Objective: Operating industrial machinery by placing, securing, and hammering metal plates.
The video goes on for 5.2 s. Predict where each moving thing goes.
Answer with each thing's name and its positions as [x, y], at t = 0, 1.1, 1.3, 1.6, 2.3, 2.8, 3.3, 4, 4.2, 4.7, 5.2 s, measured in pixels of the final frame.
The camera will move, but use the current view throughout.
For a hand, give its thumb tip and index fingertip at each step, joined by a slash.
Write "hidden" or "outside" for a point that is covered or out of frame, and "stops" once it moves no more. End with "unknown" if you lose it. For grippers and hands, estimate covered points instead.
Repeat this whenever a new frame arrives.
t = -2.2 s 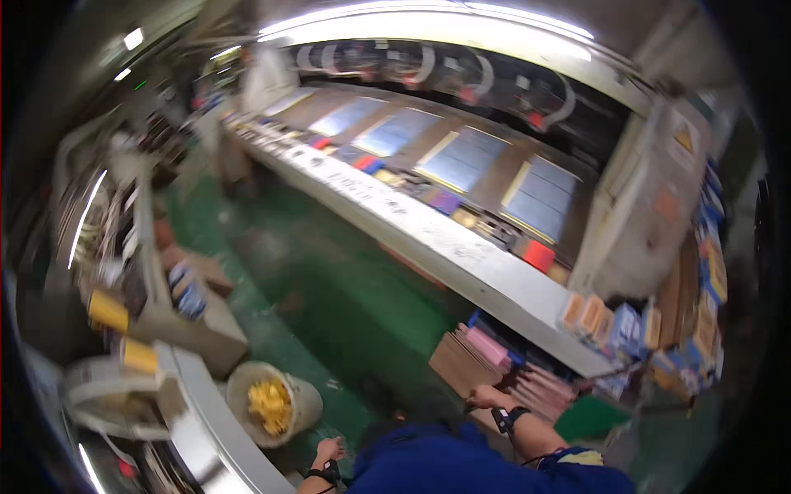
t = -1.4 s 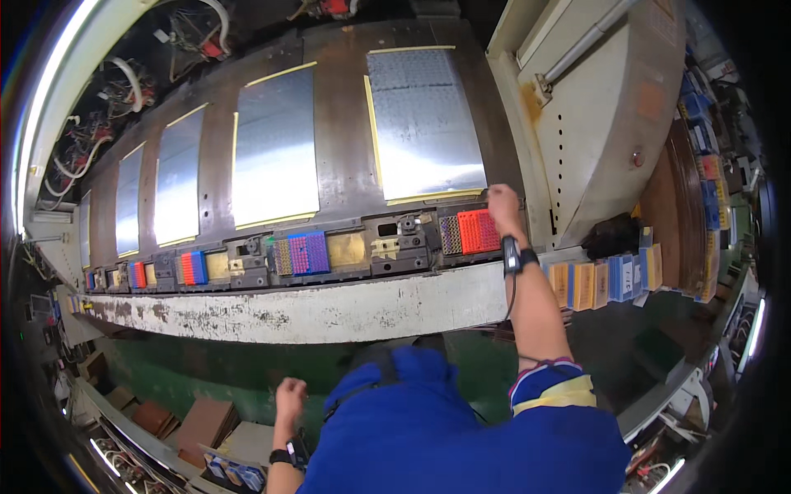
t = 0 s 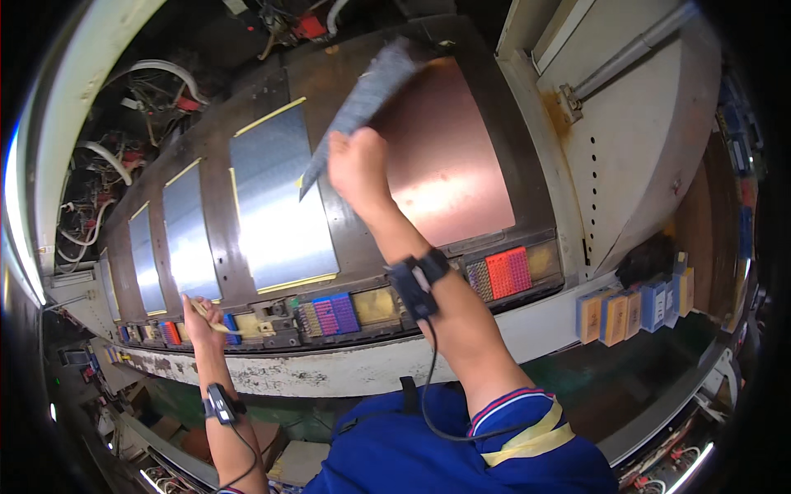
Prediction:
silver aluminium sheet: [358, 109] [218, 410] [218, 368] [164, 318] [191, 415] [326, 164] [378, 130] stops
silver aluminium sheet: [279, 204] [279, 204] [279, 204] [279, 204] [279, 204] [279, 204] [279, 204] [272, 191] [259, 191] [197, 196] [200, 344]
wad of yellow masking tape: [215, 324] [207, 406] [213, 405] [258, 378] [229, 407] [195, 418] [202, 355] [253, 271] [217, 296] [180, 384] [196, 371]
left hand: [186, 295]/[202, 298] [165, 409]/[169, 410] [177, 410]/[179, 411] [232, 416]/[233, 414] [201, 396]/[205, 395] [142, 388]/[154, 401] [189, 345]/[194, 360] [201, 258]/[211, 257] [182, 295]/[188, 294] [136, 355]/[152, 368] [153, 358]/[152, 346]
right hand: [340, 142]/[353, 162] [323, 386]/[313, 359] [256, 384]/[247, 369] [208, 342]/[205, 330] [232, 435]/[229, 424] [361, 255]/[377, 240] [347, 246]/[353, 242] [293, 248]/[298, 245] [255, 264]/[263, 255] [189, 269]/[192, 272] [267, 402]/[249, 388]

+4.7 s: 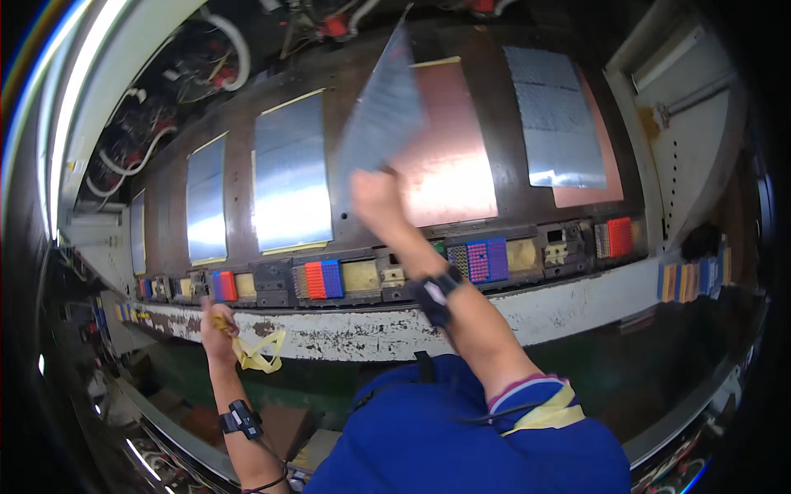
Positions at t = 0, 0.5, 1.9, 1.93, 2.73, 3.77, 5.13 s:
silver aluminium sheet: [383, 111] [315, 313] [165, 322] [166, 319] [229, 292] [554, 138] [554, 138]
wad of yellow masking tape: [251, 347] [250, 354] hidden hidden [245, 338] [311, 228] [400, 167]
left hand: [203, 299]/[224, 320] [227, 307]/[220, 291] [229, 405]/[229, 400] [223, 402]/[225, 398] [238, 331]/[238, 330] [326, 217]/[345, 221] [403, 154]/[415, 146]
right hand: [354, 188]/[357, 193] [460, 356]/[453, 335] [193, 332]/[195, 321] [194, 335]/[195, 324] [293, 350]/[301, 334] [477, 73]/[478, 79] [399, 137]/[401, 136]

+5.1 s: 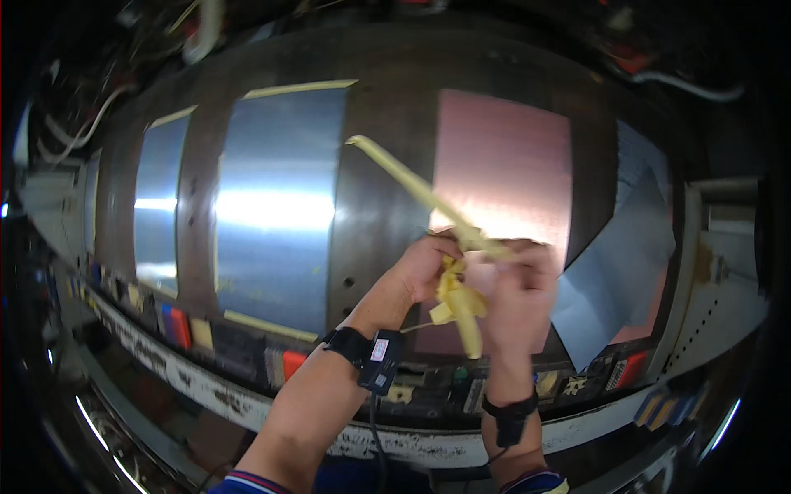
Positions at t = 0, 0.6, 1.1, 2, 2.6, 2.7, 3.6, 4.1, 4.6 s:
wad of yellow masking tape: [457, 296] [236, 455] [166, 430] [156, 418] [115, 386] [109, 383] [90, 373] [84, 367] [84, 365]
left hand: [459, 257]/[477, 239] [225, 459]/[216, 428] [156, 435]/[160, 435] [156, 421]/[155, 418] [113, 383]/[115, 384] [107, 382]/[109, 382] [88, 371]/[88, 371] [81, 368]/[83, 368] [84, 364]/[84, 363]
right hand: [482, 266]/[489, 270] [236, 446]/[236, 442] [166, 413]/[167, 409] [104, 352]/[106, 351] [114, 332]/[115, 331] [109, 330]/[110, 329] [89, 339]/[90, 338] [85, 364]/[85, 364] [82, 365]/[82, 364]

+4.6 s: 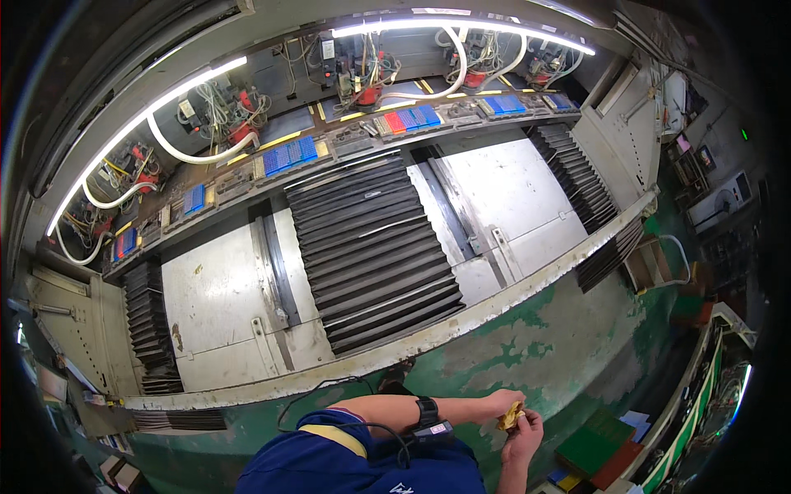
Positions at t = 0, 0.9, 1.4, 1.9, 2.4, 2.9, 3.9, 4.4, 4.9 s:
wad of yellow masking tape: [512, 416] [494, 432] [487, 419] [465, 444] [444, 465] outside outside outside hidden
left hand: [524, 398]/[519, 408] [507, 427]/[520, 424] [508, 411]/[501, 418] [502, 422]/[479, 429] [461, 468]/[465, 471] outside outside outside unknown
right hand: [523, 415]/[525, 411] [506, 432]/[512, 418] [512, 432]/[515, 425] [445, 490]/[446, 489] [411, 488]/[413, 486] outside [206, 467]/[207, 466] outside outside

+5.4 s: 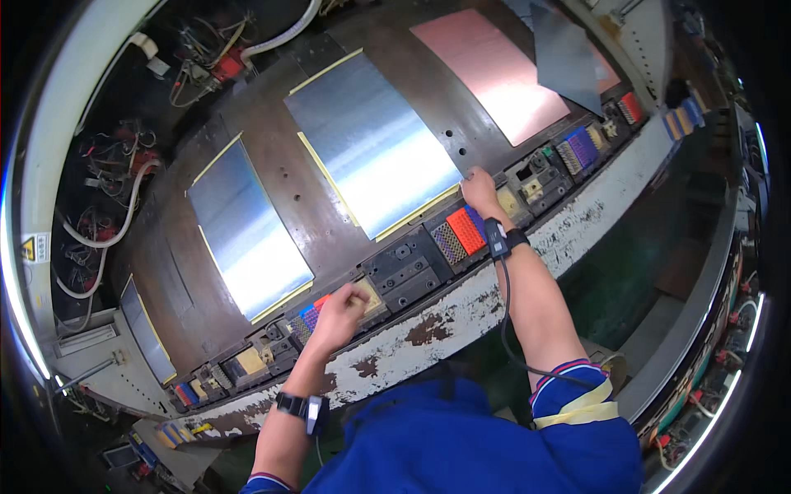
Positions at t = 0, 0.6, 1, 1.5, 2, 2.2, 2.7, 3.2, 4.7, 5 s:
silver aluminium sheet: [373, 146] [359, 135] [358, 137] [273, 198] [403, 310] [390, 299] [352, 195] [355, 206] [437, 147] [437, 147]
wad of yellow masking tape: [347, 334] [422, 184] [263, 286] [242, 369] [224, 360] [265, 353] [357, 332] [298, 350] hidden [238, 316]
left hand: [364, 305]/[364, 300] [415, 176]/[412, 180] [243, 281]/[251, 277] [216, 350]/[228, 358] [213, 323]/[220, 318] [204, 338]/[208, 354] [364, 346]/[366, 342] [295, 319]/[292, 309] [225, 363]/[226, 364] [269, 315]/[264, 298]
right hand: [463, 181]/[465, 179] [433, 163]/[436, 163] [378, 182]/[378, 179] [330, 239]/[330, 230] [548, 270]/[550, 269] [516, 301]/[503, 283] [472, 260]/[474, 248] [503, 282]/[503, 269] [333, 256]/[340, 253] [290, 270]/[297, 271]

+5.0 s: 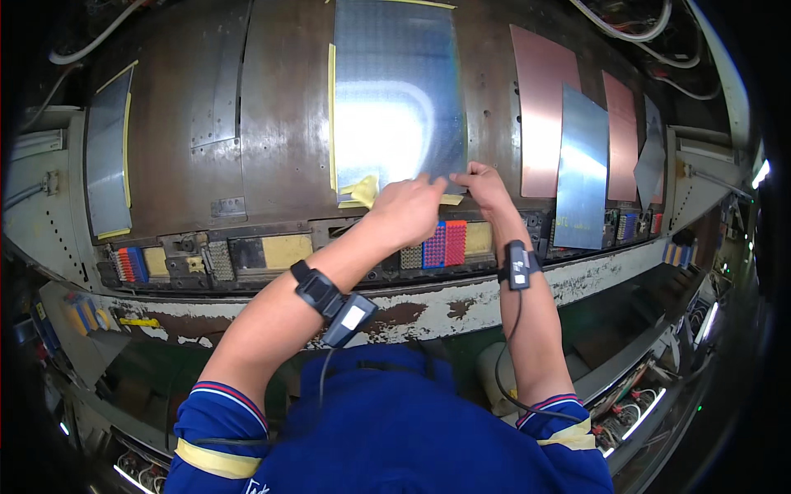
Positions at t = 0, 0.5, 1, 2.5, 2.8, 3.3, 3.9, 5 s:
silver aluminium sheet: [398, 99] [402, 101] [396, 94] [511, 328] [541, 287] [569, 295] [377, 332] [188, 366]
wad of yellow masking tape: [362, 191] [354, 181] [348, 172] [315, 291] [371, 298] [422, 344] outside [124, 351]
left hand: [436, 218]/[435, 193] [370, 155]/[360, 150] [306, 142]/[319, 139] [352, 228]/[313, 252] [417, 307]/[410, 298] [441, 309]/[439, 289] outside [135, 367]/[109, 335]
right hand: [454, 177]/[461, 183] [460, 185]/[465, 179] [475, 171]/[477, 172] [550, 383]/[549, 365] [561, 365]/[555, 352] [568, 349]/[568, 341] [430, 345]/[430, 337] [126, 348]/[124, 336]

